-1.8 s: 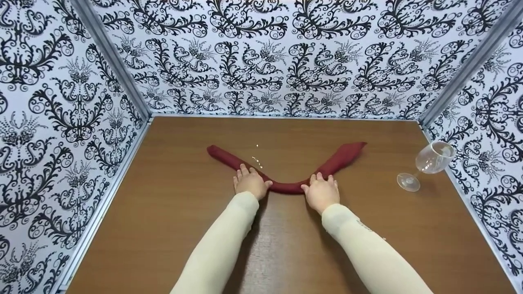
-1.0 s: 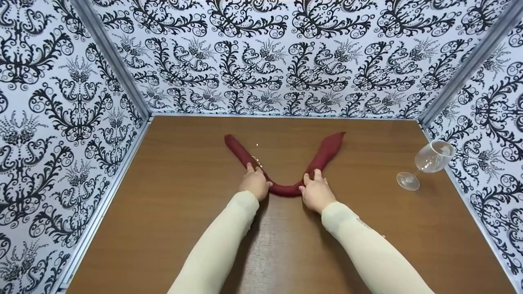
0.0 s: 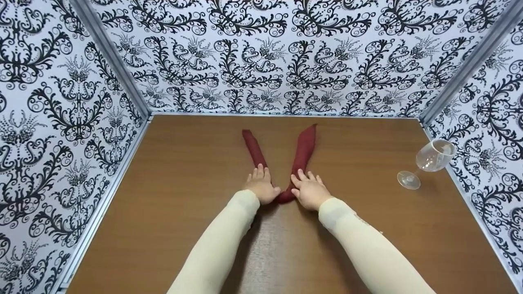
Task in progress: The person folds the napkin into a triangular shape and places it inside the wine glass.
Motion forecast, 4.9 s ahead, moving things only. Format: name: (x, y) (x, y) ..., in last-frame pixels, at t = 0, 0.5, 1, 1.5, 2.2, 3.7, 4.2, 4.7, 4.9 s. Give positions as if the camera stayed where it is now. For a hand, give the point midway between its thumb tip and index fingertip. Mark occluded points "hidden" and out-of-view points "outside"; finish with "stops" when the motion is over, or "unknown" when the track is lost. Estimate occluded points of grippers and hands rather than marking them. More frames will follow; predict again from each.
dark red cloth napkin: (288, 194) (293, 170) (289, 166) (289, 164) (285, 162) (279, 161) (273, 160) (268, 159) (268, 159)
left hand: (275, 180) (281, 184) (286, 184) stops
right hand: (294, 186) (294, 187) (291, 187) (293, 183) (295, 188) (382, 181) (393, 182) unknown

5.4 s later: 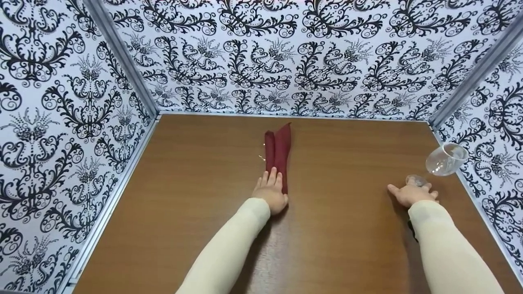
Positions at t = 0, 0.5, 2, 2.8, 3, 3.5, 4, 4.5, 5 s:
clear wine glass: (437, 166) (438, 166) (401, 160) (362, 155) (352, 155) (333, 154) (320, 154) (310, 154) (309, 155)
right hand: (401, 185) (400, 184) (371, 183) (338, 182) (331, 182) (314, 182) (304, 183) (297, 185) (307, 184)

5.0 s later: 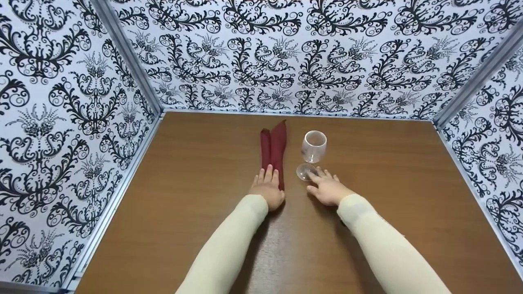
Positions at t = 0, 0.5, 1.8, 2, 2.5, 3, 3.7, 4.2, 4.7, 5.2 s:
dark red cloth napkin: (273, 158) (273, 157) (275, 151) (275, 150) (274, 151) (275, 151) (273, 150) (272, 145) (275, 138) (281, 129)

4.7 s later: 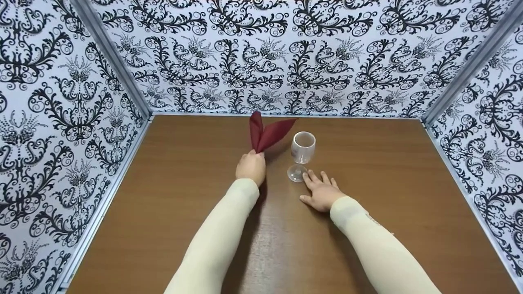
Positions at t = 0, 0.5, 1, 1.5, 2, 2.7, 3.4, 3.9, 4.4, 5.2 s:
dark red cloth napkin: (262, 140) (268, 131) (276, 125) (293, 119) (312, 116) (342, 115) (357, 114) (357, 110) (356, 117) (358, 124)
left hand: (264, 159) (266, 151) (273, 142) (282, 136) (298, 131) (325, 129) (340, 126) (340, 124) (341, 132) (341, 138)

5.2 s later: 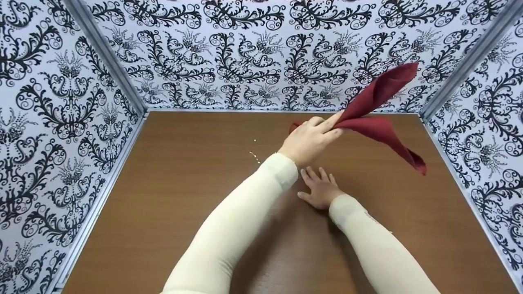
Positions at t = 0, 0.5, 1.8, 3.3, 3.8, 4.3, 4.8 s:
dark red cloth napkin: (356, 119) (349, 114) (336, 101) (318, 98) stops
left hand: (339, 134) (337, 130) (327, 121) (321, 122) stops

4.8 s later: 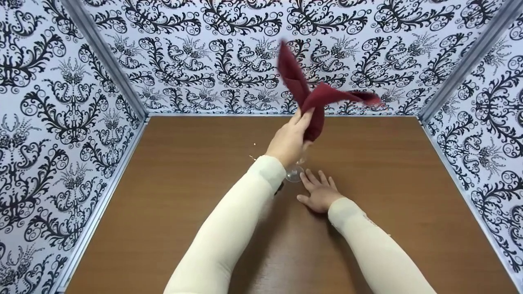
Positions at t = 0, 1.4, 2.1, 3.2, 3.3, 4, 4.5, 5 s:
dark red cloth napkin: (312, 100) (300, 102) (299, 100) (302, 98) (300, 98) (313, 93) (318, 97) (313, 113)
left hand: (316, 125) (307, 126) (306, 125) (311, 128) (312, 129) (317, 119) (322, 123) (317, 130)

